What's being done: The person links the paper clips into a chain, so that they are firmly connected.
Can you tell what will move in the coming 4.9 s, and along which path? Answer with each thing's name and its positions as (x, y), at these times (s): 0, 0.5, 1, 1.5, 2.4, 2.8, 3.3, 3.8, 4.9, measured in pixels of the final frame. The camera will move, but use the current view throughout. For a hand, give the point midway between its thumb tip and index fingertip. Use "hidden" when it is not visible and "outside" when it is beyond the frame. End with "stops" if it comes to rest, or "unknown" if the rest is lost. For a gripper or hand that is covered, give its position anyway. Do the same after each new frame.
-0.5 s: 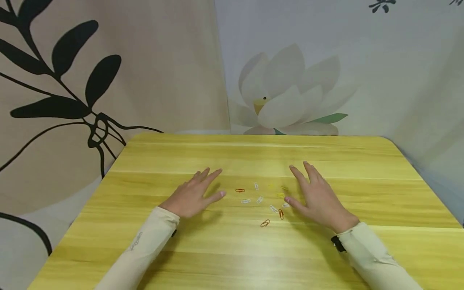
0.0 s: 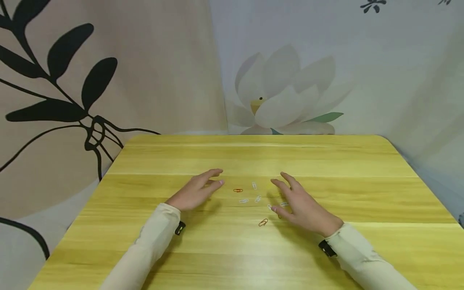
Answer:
red paper clip: (238, 190) (238, 190) (238, 190) (239, 190) (239, 189) (239, 189) (241, 199) (244, 201) (250, 198)
red paper clip: (263, 222) (263, 222) (263, 222) (262, 223) (263, 223) (260, 215) (261, 205) (259, 198) (256, 196)
left hand: (219, 175) (225, 184) (232, 187) (233, 190) (234, 189) (233, 190) (235, 199) (239, 202) (245, 198)
right hand: (268, 193) (263, 205) (260, 216) (259, 224) (262, 223) (255, 218) (253, 208) (254, 200) (252, 199)

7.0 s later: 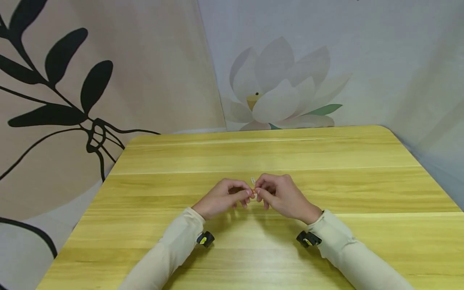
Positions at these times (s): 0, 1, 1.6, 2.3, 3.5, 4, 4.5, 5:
red paper clip: hidden (278, 207) (278, 206) (279, 205) (280, 203) (276, 201) (277, 198) (269, 198)
right hand: (250, 192) (270, 202) (275, 205) (276, 203) (279, 201) (277, 200) (274, 199) (265, 203)

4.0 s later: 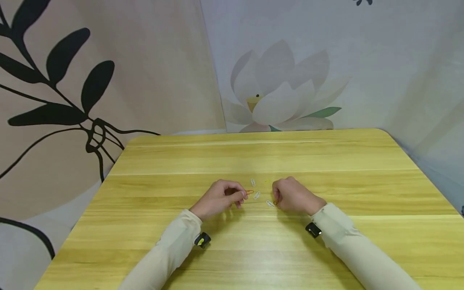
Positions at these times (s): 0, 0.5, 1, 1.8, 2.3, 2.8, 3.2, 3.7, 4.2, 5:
red paper clip: (276, 202) (277, 200) (270, 199) (264, 191) (260, 192) (260, 191) (258, 189) (256, 190) (259, 189) (261, 186)
left hand: (242, 197) (243, 196) (244, 197) (248, 197) (249, 197) (249, 196) (249, 194) (246, 193) (246, 193) (255, 193)
right hand: (277, 201) (274, 201) (265, 204) (259, 190) (256, 191) (254, 188) (253, 189) (253, 191) (257, 189) (257, 185)

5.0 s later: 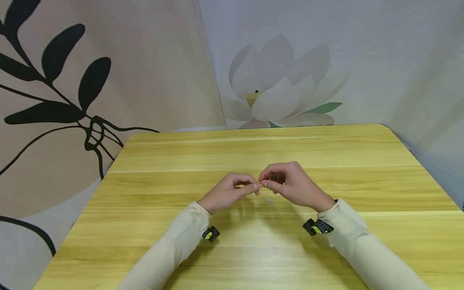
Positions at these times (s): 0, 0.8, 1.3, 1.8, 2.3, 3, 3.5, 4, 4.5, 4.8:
red paper clip: (260, 184) (248, 183) (248, 185) (248, 185) (250, 186) (252, 188) (253, 189) (255, 188) stops
white paper clip: hidden (281, 193) (281, 193) (279, 194) (279, 192) (277, 189) (272, 184) (267, 184) (263, 186) (262, 188)
left hand: (255, 190) (242, 190) (241, 193) (242, 192) (244, 193) (245, 195) (247, 195) stops
right hand: (256, 183) (276, 180) (276, 191) (277, 192) (278, 192) (275, 191) (266, 186) (260, 180) (259, 185) (257, 187)

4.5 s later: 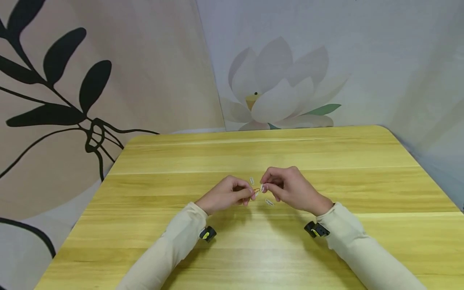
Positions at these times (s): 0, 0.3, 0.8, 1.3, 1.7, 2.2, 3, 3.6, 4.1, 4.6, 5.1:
white paper clip: (262, 188) (261, 189) (260, 189) (258, 190) (256, 189) stops
right hand: (258, 187) (256, 188) (253, 182) (251, 184) (252, 181) (258, 187) (262, 195) (265, 196) (266, 197) (267, 201) (260, 194)

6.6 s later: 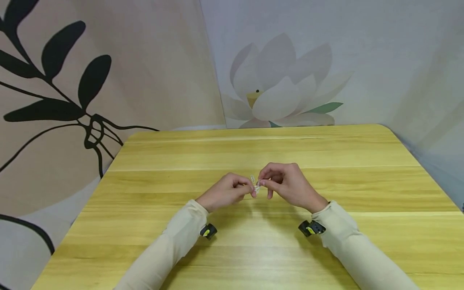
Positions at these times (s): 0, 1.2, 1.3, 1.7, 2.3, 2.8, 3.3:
right hand: (255, 182) (254, 186) (253, 186) (255, 181) (252, 181) (257, 177) (265, 176)

